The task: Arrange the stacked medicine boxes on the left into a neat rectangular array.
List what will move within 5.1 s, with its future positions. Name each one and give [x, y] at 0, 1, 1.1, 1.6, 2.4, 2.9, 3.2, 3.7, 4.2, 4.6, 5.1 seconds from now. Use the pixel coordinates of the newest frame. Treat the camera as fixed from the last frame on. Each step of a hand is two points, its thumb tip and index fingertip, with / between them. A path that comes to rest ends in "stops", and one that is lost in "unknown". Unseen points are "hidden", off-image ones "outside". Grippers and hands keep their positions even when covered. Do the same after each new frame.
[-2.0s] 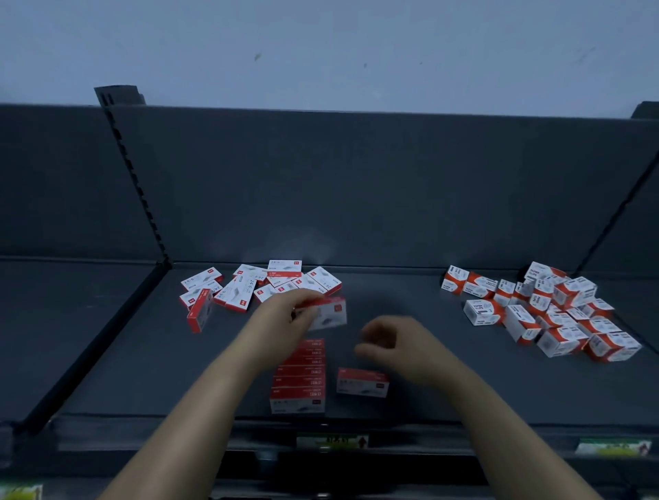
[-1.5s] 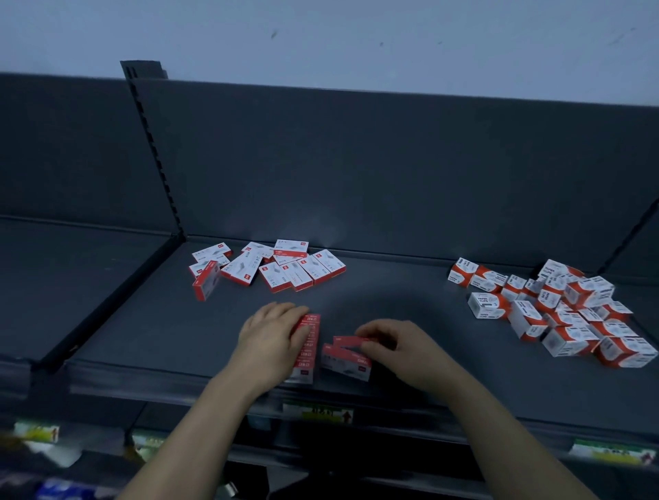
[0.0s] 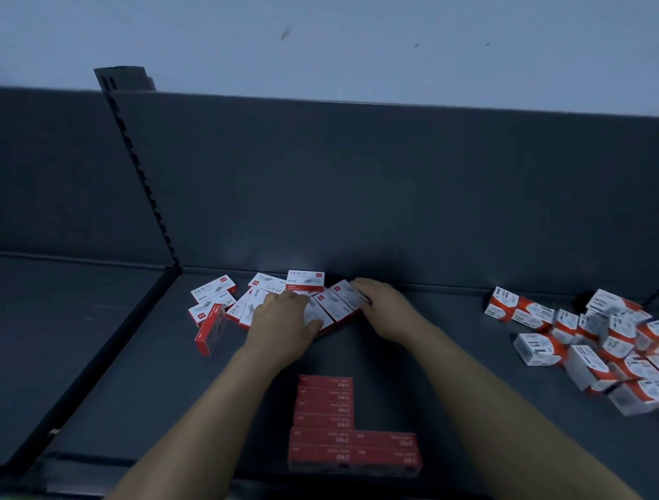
flat red and white box: [348, 295] [396, 345] [399, 354] [384, 416] [385, 425] stops
flat red and white box: [333, 305] [357, 324] [360, 329] [352, 331] [386, 392] [380, 408] stops
flat red and white box: [318, 314] [318, 314] [318, 314] [318, 314] [318, 314] [318, 314] [318, 314] [312, 310] [349, 309] [387, 335] [397, 377]
flat red and white box: [287, 315] [287, 315] [287, 315] [287, 315] [287, 315] [287, 315] [287, 315] [291, 316] [304, 320] [321, 339] [333, 371]
left hand: [320, 314]/[308, 293] [360, 346]/[362, 299] [363, 337]/[366, 305] [349, 333]/[349, 309] [341, 379]/[344, 367] [339, 379]/[345, 374] [302, 336]/[299, 322] [305, 328]/[286, 294] [302, 317]/[305, 296] [321, 336]/[331, 304] [328, 361]/[333, 365]
right hand: [366, 301]/[353, 304] [403, 334]/[399, 329] [410, 349]/[408, 343] [403, 417]/[395, 407] [398, 389]/[391, 377] [390, 403]/[380, 404] [373, 342]/[366, 336] [304, 329]/[308, 304] [361, 308]/[343, 302] [393, 342]/[380, 324] [392, 371]/[383, 358]

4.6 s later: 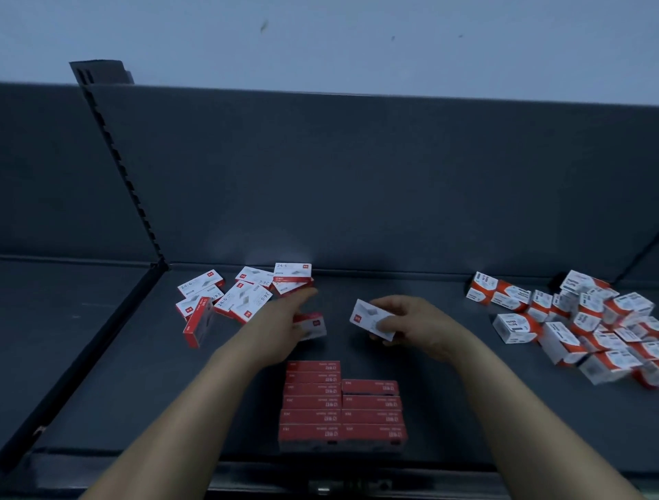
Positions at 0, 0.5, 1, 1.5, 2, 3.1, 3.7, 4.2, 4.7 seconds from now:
flat red and white box: [373, 320] [383, 360] [367, 376] stops
flat red and white box: [309, 327] [322, 356] stops
flat red and white box: [292, 271] [292, 271] [292, 271] [292, 271] [292, 271] [361, 329] [366, 367] stops
flat red and white box: [250, 303] [250, 303] [250, 303] [250, 303] [250, 303] [284, 309] [339, 324] [360, 353] [354, 355]
left hand: [309, 324]/[318, 293] [315, 346]/[321, 350] [309, 348]/[310, 352] [304, 339]/[305, 343] [246, 296]/[233, 296] [278, 301]/[280, 281] [327, 314]/[328, 307] [314, 342]/[317, 348] [310, 350]/[313, 343]
right hand: [379, 326]/[365, 310] [378, 352]/[369, 341] [357, 372]/[349, 375] [364, 346]/[357, 345] [311, 276]/[310, 272] [369, 332]/[361, 323] [367, 338]/[361, 316] [369, 351]/[356, 351] [367, 358]/[352, 348]

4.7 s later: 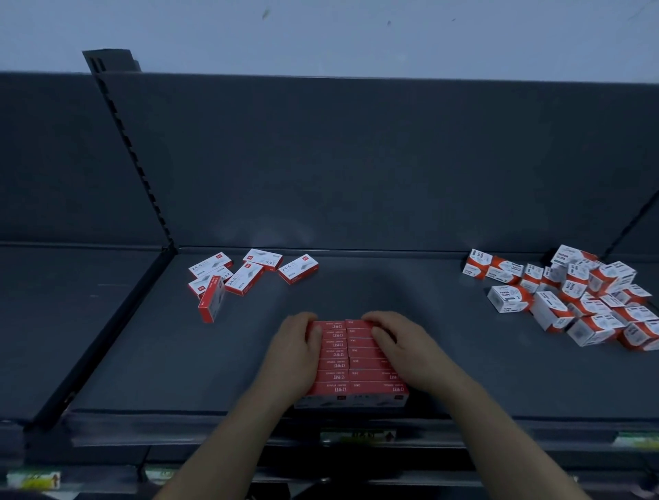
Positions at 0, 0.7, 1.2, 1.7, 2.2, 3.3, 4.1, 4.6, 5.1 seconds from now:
flat red and white box: [299, 268] [294, 268] [314, 275] [379, 276] [452, 386] [435, 402] [430, 393] stops
flat red and white box: [244, 277] [251, 269] [268, 277] [302, 272] [374, 311] [438, 386] [429, 376] stops
left hand: [318, 319]/[320, 314] [252, 272]/[241, 268] [263, 272]/[257, 264] [296, 269]/[301, 256] [374, 311]/[376, 298] [385, 360]/[378, 334] [386, 361]/[375, 333] [253, 306]/[243, 295] [218, 289]/[207, 292]
right hand: [371, 325]/[357, 317] [308, 264]/[300, 253] [318, 288]/[317, 265] [386, 282]/[385, 267] [460, 391]/[451, 378] [444, 404]/[431, 379] [429, 401]/[422, 361] [331, 278]/[332, 255] [265, 268]/[272, 259]

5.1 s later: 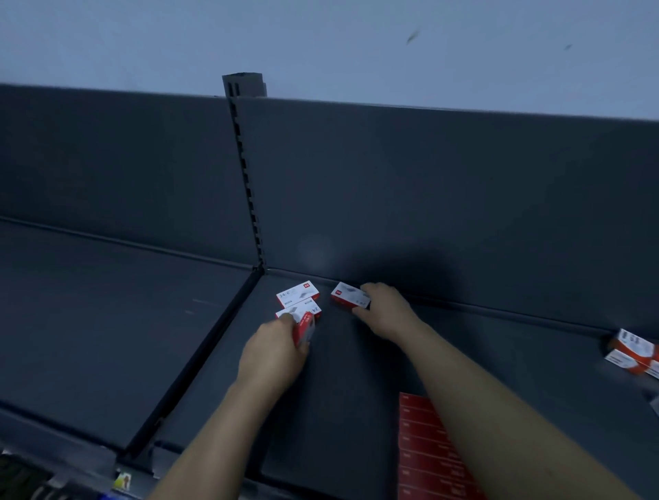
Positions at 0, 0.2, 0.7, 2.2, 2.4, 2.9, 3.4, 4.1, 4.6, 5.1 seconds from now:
flat red and white box: [350, 297] [358, 296] [463, 309] outside stops
flat red and white box: [304, 329] [307, 326] [377, 322] [616, 478] [597, 494] [568, 482] stops
flat red and white box: [298, 294] [298, 294] [298, 294] [298, 294] [298, 294] [298, 294] [298, 294] [298, 294] [300, 301] [404, 313]
flat red and white box: [299, 310] [299, 310] [299, 310] [299, 310] [299, 310] [299, 310] [299, 310] [302, 315] [279, 342] [332, 334]
left hand: [309, 329]/[295, 329] [306, 327]/[296, 329] [375, 323]/[370, 318] [503, 428]/[486, 393] [497, 430]/[478, 391] [474, 432]/[446, 391] [403, 368]/[390, 358] [297, 323]/[290, 305] [268, 353]/[267, 346] [329, 318]/[326, 322]
right hand: [355, 308]/[361, 297] [362, 305]/[365, 289] [476, 296]/[470, 293] [624, 473]/[616, 462] [614, 485]/[597, 486] [601, 484]/[566, 447] [515, 388]/[505, 346] [341, 299]/[337, 283] [302, 310]/[306, 294] [404, 328]/[408, 315]

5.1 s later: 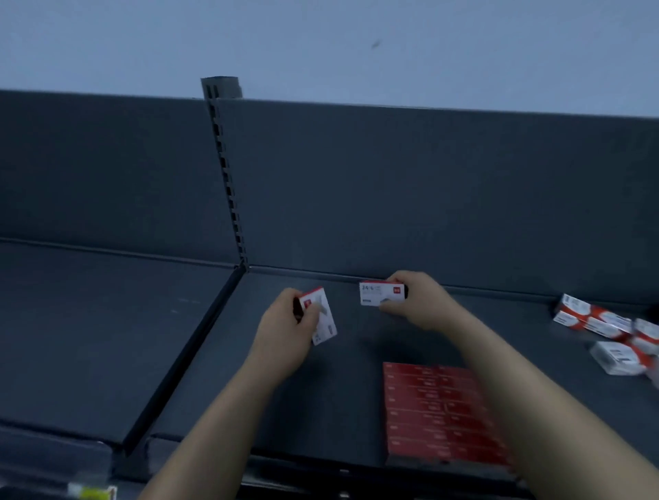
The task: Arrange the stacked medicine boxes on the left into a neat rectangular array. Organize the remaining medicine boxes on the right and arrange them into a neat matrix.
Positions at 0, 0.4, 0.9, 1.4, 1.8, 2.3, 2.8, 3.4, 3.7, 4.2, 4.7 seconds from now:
flat red and white box: [382, 294] [495, 323] [533, 404] [520, 404] stops
flat red and white box: [318, 315] [415, 308] [477, 327] [526, 372] [519, 392] [507, 389] [517, 391] stops
left hand: [314, 301]/[312, 304] [411, 318]/[402, 284] [470, 330]/[481, 316] [497, 350]/[500, 334] [472, 366]/[465, 362] [444, 368]/[442, 364] [420, 379]/[395, 346] [417, 378]/[399, 360] [421, 366]/[411, 342] [577, 386]/[553, 353] outside
right hand: [382, 306]/[385, 295] [501, 324]/[491, 320] [545, 407]/[521, 398] [540, 363]/[523, 352] [531, 384]/[512, 386] [527, 388]/[504, 371] [529, 400]/[518, 368] [524, 398]/[517, 368] [551, 382]/[540, 350] outside/[655, 373] outside

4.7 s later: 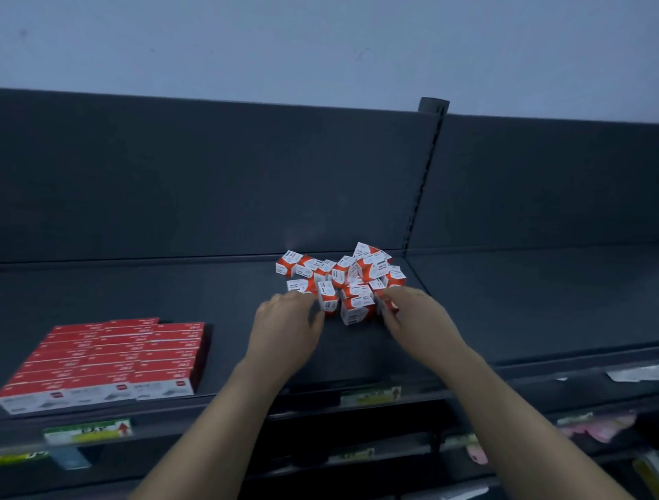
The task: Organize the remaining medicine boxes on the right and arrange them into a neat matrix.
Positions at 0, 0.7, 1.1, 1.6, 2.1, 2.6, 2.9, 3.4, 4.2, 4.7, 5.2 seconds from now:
chunky orange and white box: [387, 302] [393, 322] [380, 340] [380, 343] [394, 333] [363, 344] [358, 357] [349, 363] stops
chunky orange and white box: [357, 308] [348, 316] [333, 332] [334, 332] [343, 341] [339, 338] [346, 335] [346, 339] stops
chunky orange and white box: [356, 292] [356, 292] [356, 292] [356, 292] [356, 292] [356, 292] [356, 292] [356, 292] [364, 308] [349, 318] [345, 327]
chunky orange and white box: [327, 296] [327, 296] [327, 296] [327, 296] [327, 296] [327, 296] [327, 296] [327, 296] [328, 292] [307, 309] [301, 310]
left hand: [320, 306]/[316, 301] [351, 315]/[350, 292] [333, 337]/[330, 318] [339, 338]/[332, 297] [340, 347]/[345, 312] [334, 339]/[338, 321] [343, 333]/[342, 319] [352, 347]/[344, 325] [338, 302]/[331, 278] [307, 301]/[316, 296] [304, 317]/[308, 294]
right hand: [386, 306]/[385, 307] [401, 322]/[396, 313] [388, 338]/[383, 324] [389, 344]/[384, 332] [390, 343]/[385, 309] [371, 352]/[363, 329] [367, 354]/[364, 325] [372, 318]/[366, 308] [362, 310]/[357, 290] [351, 318]/[344, 309] [349, 320]/[337, 318]

